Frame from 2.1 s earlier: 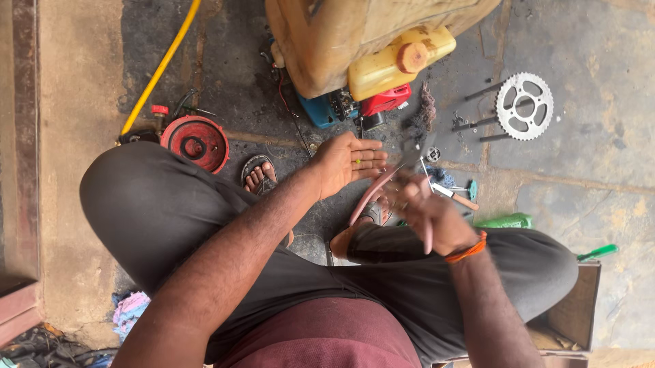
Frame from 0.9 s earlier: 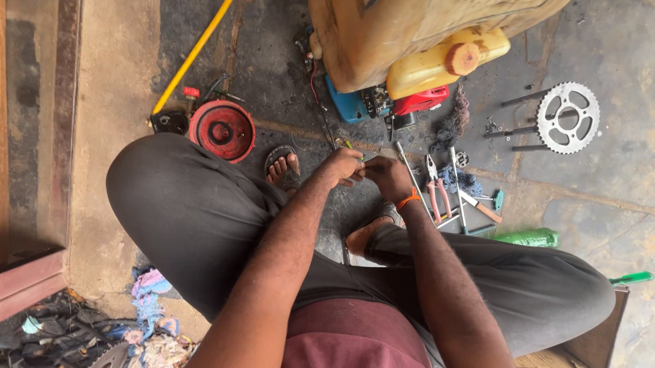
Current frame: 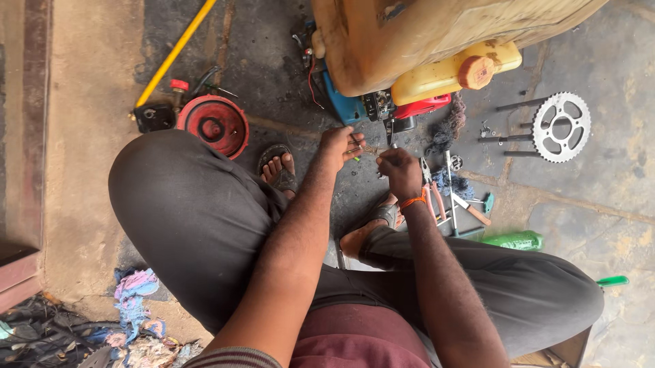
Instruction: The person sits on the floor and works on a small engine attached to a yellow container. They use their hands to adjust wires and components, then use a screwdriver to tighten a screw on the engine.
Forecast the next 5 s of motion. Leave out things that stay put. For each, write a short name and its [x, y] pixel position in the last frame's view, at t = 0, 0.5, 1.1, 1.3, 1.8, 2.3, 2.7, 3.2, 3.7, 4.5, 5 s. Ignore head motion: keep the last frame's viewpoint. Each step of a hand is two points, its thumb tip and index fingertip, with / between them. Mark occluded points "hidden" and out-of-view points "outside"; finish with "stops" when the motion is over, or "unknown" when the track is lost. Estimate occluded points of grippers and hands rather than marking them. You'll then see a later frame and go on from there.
thin black cable with metal tip: [355, 140] [361, 141] [366, 132] [365, 131] [364, 136] [371, 135] [370, 136] [370, 137] [371, 138] [362, 123] [357, 128]
left hand: [350, 130]/[353, 131] [359, 128]/[362, 131] [358, 123]/[364, 126] [359, 122]/[365, 125] [360, 125]/[365, 128] [359, 124]/[365, 128] [357, 124]/[362, 129] [360, 125]/[367, 129] [361, 125]/[368, 131] [355, 117]/[362, 121] [359, 118]/[363, 122]
right hand: [378, 162]/[381, 157] [381, 157]/[382, 152] [380, 151]/[383, 147] [379, 151]/[382, 147] [380, 148]/[382, 143] [372, 151]/[376, 147] [373, 148]/[372, 140] [375, 146]/[373, 141] [377, 140]/[376, 138] [380, 141]/[387, 141] [380, 130]/[372, 149]

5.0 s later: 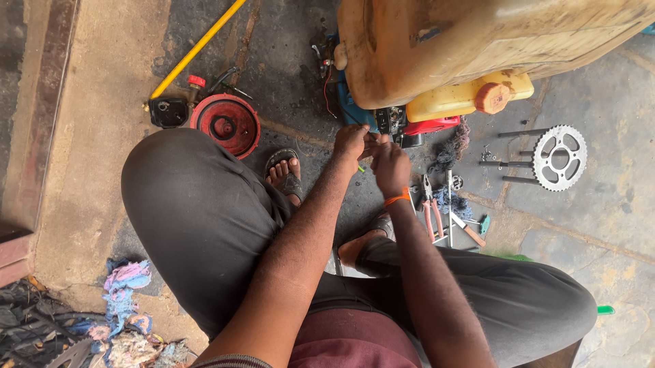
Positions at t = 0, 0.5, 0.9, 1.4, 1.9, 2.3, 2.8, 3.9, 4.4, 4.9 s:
thin black cable with metal tip: [368, 132] [371, 131] [369, 133] [365, 117] [347, 104] hidden hidden [381, 139] [385, 133] hidden
left hand: [368, 125]/[371, 129] [366, 127]/[371, 128] [367, 133]/[378, 141] [353, 112]/[361, 111] [345, 91]/[351, 98] [358, 80]/[358, 94] [367, 86]/[363, 88] [378, 131]/[379, 131] [380, 126]/[383, 124] [382, 113]/[381, 113]
right hand: [389, 137]/[379, 156] [378, 161]/[375, 171] [383, 157]/[380, 168] [384, 128]/[378, 135] [364, 121]/[365, 124] [356, 116]/[363, 116] [356, 122]/[358, 124] [385, 152]/[385, 144] [387, 146]/[385, 149] [398, 178]/[403, 174]

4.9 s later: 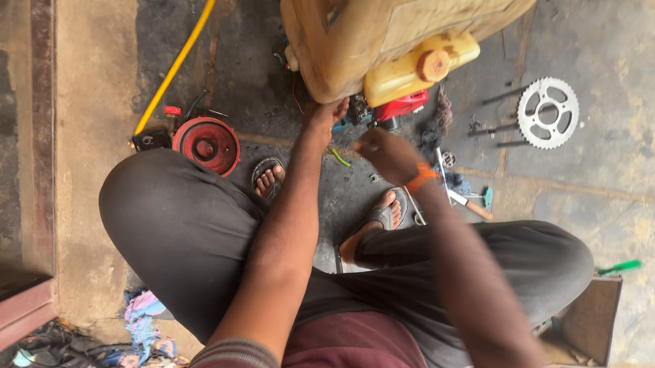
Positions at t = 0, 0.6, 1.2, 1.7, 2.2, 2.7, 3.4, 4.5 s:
left hand: [342, 96]/[342, 96] [348, 92]/[342, 89] [351, 81]/[343, 78] [354, 83]/[345, 79] [352, 86]/[342, 81] [348, 87]/[339, 82] [350, 86]/[340, 80] [355, 84]/[345, 77]
right hand: [354, 149]/[363, 146] [459, 154]/[470, 138] [367, 116]/[360, 90] [368, 114]/[368, 89] [403, 175]/[411, 144] [410, 163]/[421, 133] [406, 166]/[415, 133] [396, 165]/[405, 134]

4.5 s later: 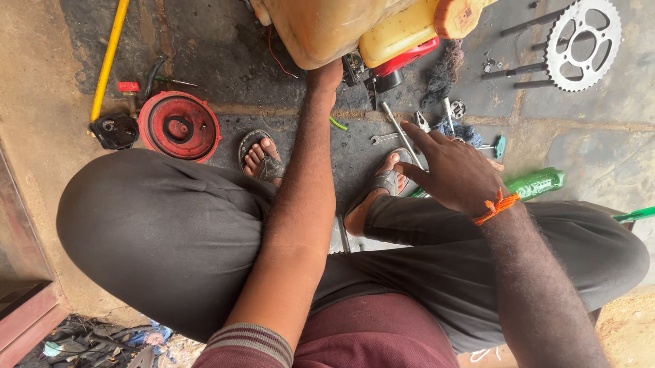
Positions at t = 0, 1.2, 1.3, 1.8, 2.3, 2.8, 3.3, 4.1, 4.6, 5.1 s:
left hand: [339, 39]/[326, 30] [366, 80]/[335, 55] [366, 81]/[336, 55] [363, 79]/[339, 60] [363, 79]/[341, 59] [367, 79]/[338, 55] [369, 84]/[356, 61] [358, 108]/[361, 53] [368, 84]/[356, 68] [371, 71]/[375, 71]
right hand: [397, 170]/[407, 123] [375, 107]/[371, 76] [375, 103]/[369, 76] [375, 97]/[365, 76] [379, 88]/[377, 80] [374, 86]/[368, 64] [373, 90]/[372, 66] [373, 93]/[372, 66] [379, 93]/[370, 71] [374, 103]/[374, 75]

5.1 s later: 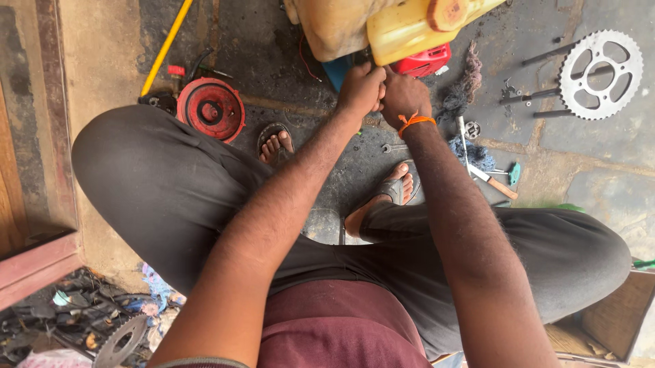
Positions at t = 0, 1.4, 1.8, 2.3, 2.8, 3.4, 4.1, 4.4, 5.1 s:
left hand: [381, 69]/[385, 72] [376, 72]/[371, 73] [378, 68]/[374, 69] [383, 75]/[382, 70] [372, 84]/[350, 70] [378, 81]/[354, 59] [377, 72]/[357, 60] [376, 72]/[356, 62] [372, 77]/[354, 61]
right hand: [382, 98]/[384, 74] [387, 96]/[381, 61] [380, 94]/[383, 75] [376, 97]/[383, 78] [376, 92]/[382, 70] [379, 87]/[378, 67] [378, 93]/[373, 68] [366, 92]/[366, 62] [374, 97]/[367, 66]

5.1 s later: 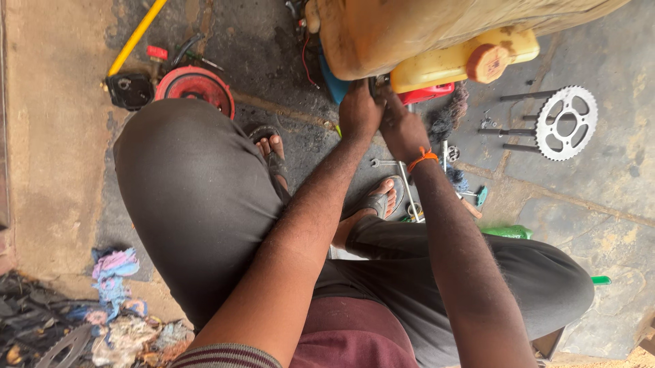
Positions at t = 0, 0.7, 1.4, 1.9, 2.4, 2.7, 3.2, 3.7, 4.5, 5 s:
small silver throttle lever: hidden [290, 2] outside outside outside outside [284, 3] outside stops
left hand: [382, 95]/[367, 74] [376, 97]/[348, 78] [284, 12]/outside outside outside/[283, 7] outside [284, 3]/[287, 10] [292, 7]/outside [283, 18]/[284, 34] [362, 53]/[353, 41]
right hand: [385, 117]/[383, 85] [380, 116]/[387, 82] [528, 191]/[538, 172] [517, 180]/[534, 164] [512, 178]/[531, 163] [513, 174]/[530, 159] [520, 196]/[532, 177] [518, 190]/[528, 176] [515, 169]/[531, 153] [525, 197]/[539, 173]

